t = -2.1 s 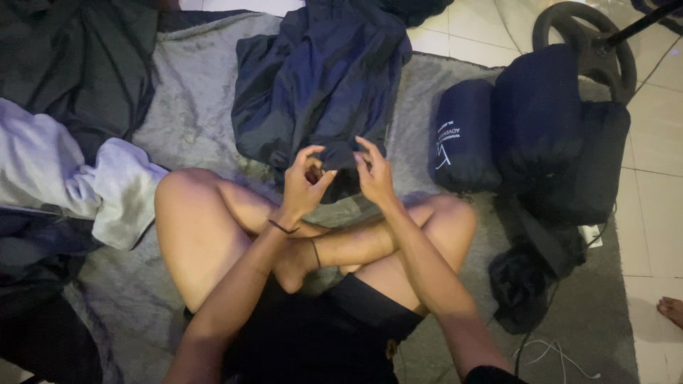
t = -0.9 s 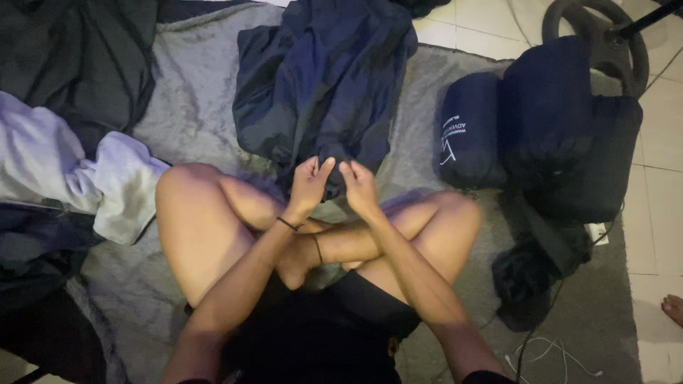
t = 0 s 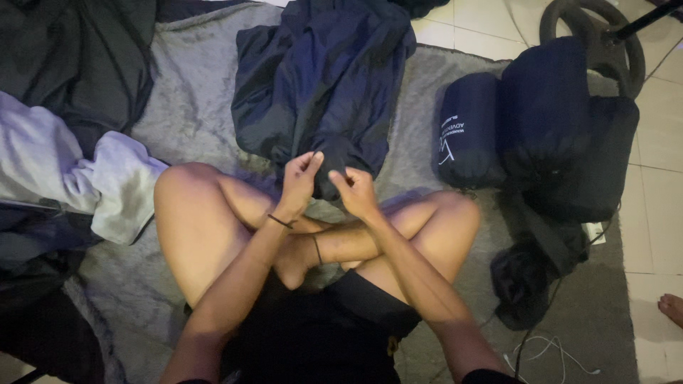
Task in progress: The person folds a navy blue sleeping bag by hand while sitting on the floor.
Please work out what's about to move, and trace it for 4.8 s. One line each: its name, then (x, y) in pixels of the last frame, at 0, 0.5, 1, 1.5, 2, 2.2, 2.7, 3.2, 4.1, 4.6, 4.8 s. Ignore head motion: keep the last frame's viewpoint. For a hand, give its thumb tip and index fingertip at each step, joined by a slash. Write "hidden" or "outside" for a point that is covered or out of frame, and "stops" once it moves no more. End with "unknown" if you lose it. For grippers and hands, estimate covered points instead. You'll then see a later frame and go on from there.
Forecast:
left hand: (325, 155)/(328, 166) (338, 169)/(340, 172) (347, 196)/(347, 180) (324, 162)/(323, 163) (353, 192)/(338, 173) (345, 162)/(340, 174) (334, 167)/(325, 175) (336, 166)/(323, 170) (331, 162)/(328, 172) stops
right hand: (332, 175)/(337, 192) (352, 162)/(354, 176) (361, 161)/(362, 163) (324, 186)/(334, 189) (348, 163)/(353, 180) (347, 166)/(350, 182) (339, 170)/(349, 187) (338, 170)/(347, 186) (330, 176)/(341, 187) stops

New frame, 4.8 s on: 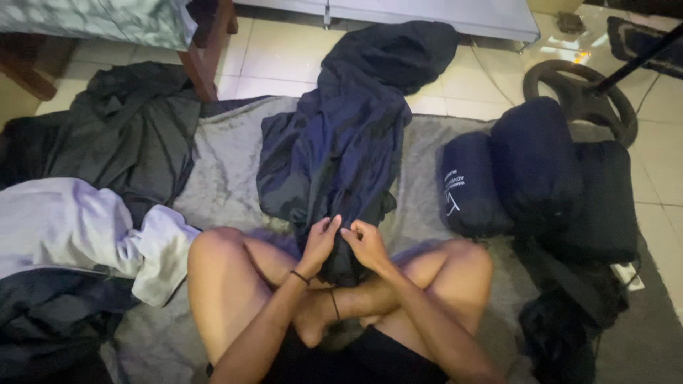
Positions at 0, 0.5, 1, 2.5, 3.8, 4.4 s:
left hand: (342, 218)/(342, 229) (341, 221)/(335, 223) (342, 222)/(334, 221) (342, 218)/(337, 223) (340, 218)/(331, 213) (324, 206)/(328, 220)
right hand: (343, 234)/(352, 243) (342, 236)/(353, 244) (343, 236)/(353, 246) (341, 235)/(353, 244) (357, 217)/(366, 222) (373, 210)/(372, 216)

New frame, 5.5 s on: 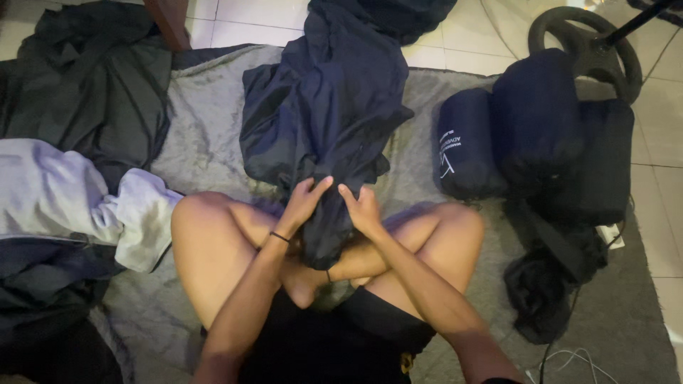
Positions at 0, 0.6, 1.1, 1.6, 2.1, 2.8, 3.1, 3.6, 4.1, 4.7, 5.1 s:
left hand: (337, 181)/(330, 196) (300, 165)/(305, 172) (293, 165)/(286, 142) (199, 150)/(200, 152) (300, 166)/(281, 146) (324, 176)/(317, 186) (351, 217)/(336, 198) (335, 181)/(326, 194) (320, 169)/(323, 175) (344, 183)/(324, 157) (320, 161)/(321, 177)
right hand: (341, 187)/(349, 206) (361, 183)/(362, 199) (347, 206)/(350, 215) (355, 197)/(358, 202) (340, 207)/(346, 212) (358, 175)/(358, 180) (354, 173)/(367, 172) (341, 190)/(344, 184) (337, 187)/(341, 200) (355, 196)/(362, 151) (348, 187)/(357, 167)

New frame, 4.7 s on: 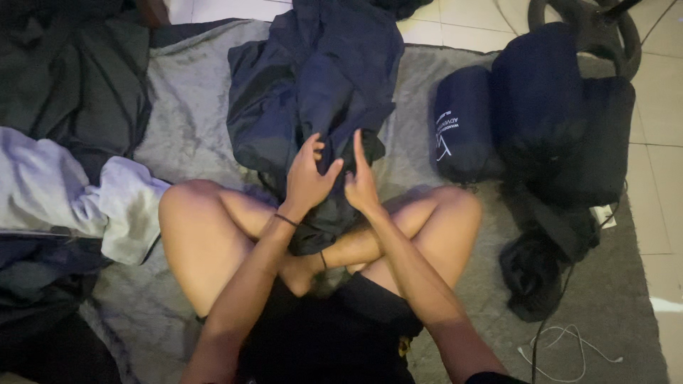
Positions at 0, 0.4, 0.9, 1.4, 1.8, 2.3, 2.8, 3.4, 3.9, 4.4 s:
left hand: (339, 166)/(318, 139) (314, 143)/(315, 160) (343, 174)/(327, 163) (314, 152)/(310, 148) (301, 146)/(302, 162) (333, 169)/(319, 170) (328, 167)/(320, 165) (318, 164)/(314, 175) (324, 188)/(319, 172) (339, 189)/(336, 183)
right hand: (351, 180)/(358, 133) (344, 170)/(353, 150) (351, 158)/(350, 164) (343, 174)/(344, 172) (338, 176)/(339, 173) (339, 172)/(343, 172) (367, 163)/(364, 169) (354, 171)/(350, 170) (348, 175)/(349, 184) (361, 177)/(348, 172)

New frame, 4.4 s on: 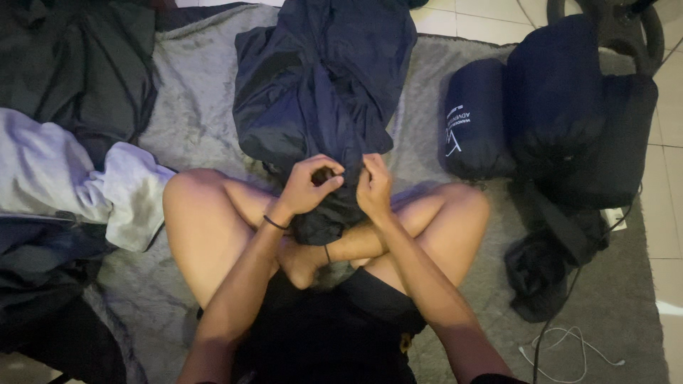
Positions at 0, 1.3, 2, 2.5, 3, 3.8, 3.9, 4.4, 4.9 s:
left hand: (345, 183)/(343, 177) (343, 176)/(342, 168) (346, 185)/(340, 188) (332, 163)/(329, 179) (324, 161)/(320, 177) (339, 169)/(333, 181) (332, 164)/(330, 176) (335, 165)/(318, 177) (311, 153)/(305, 173)
right hand: (367, 171)/(354, 165) (359, 165)/(350, 178) (360, 168)/(356, 166) (334, 185)/(338, 180) (340, 174)/(327, 184) (352, 175)/(355, 174) (347, 175)/(354, 175) (337, 181)/(339, 184) (351, 169)/(360, 172)

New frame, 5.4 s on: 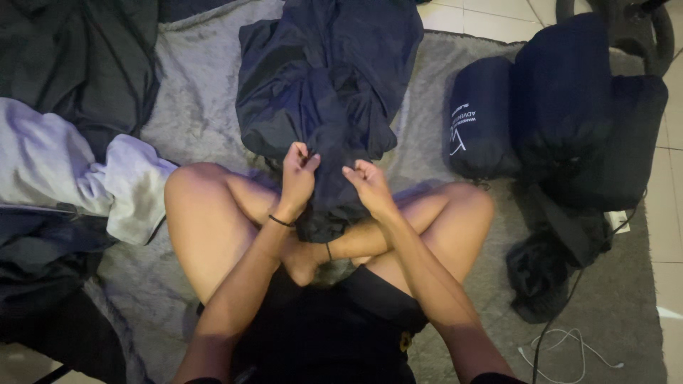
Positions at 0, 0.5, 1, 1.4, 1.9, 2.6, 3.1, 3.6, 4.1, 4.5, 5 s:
left hand: (319, 157)/(306, 159) (341, 163)/(344, 168) (315, 171)/(310, 162) (317, 167)/(315, 143) (320, 146)/(320, 150) (298, 135)/(291, 137) (327, 188)/(322, 184) (300, 141)/(304, 156) (296, 139)/(297, 160) (305, 149)/(291, 146) (306, 148)/(304, 139)
right hand: (344, 172)/(349, 180) (375, 160)/(373, 156) (369, 154)/(364, 163) (370, 158)/(366, 172) (373, 159)/(382, 161) (394, 149)/(398, 144) (401, 147)/(402, 148) (355, 166)/(355, 171) (385, 148)/(382, 149) (352, 167)/(354, 170) (381, 150)/(381, 173)

